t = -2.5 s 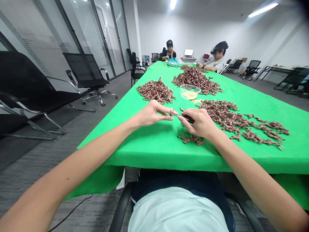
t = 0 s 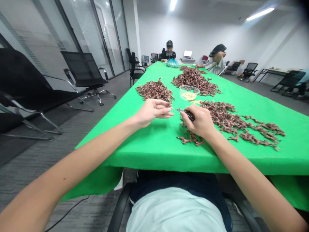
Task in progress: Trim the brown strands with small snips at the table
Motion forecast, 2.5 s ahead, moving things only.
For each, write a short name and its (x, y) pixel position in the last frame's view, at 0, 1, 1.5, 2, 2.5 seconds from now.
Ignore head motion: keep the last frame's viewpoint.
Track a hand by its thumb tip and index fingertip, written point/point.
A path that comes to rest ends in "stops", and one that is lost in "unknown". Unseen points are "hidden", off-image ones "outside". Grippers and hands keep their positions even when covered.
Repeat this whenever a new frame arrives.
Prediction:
left hand: (174, 111)/(171, 107) (178, 118)/(174, 111) (178, 119)/(174, 112) (177, 113)/(174, 108) (177, 114)/(174, 110)
right hand: (181, 114)/(184, 115) (179, 115)/(181, 116) (177, 116)/(184, 122) (180, 114)/(183, 115) (179, 116)/(185, 114)

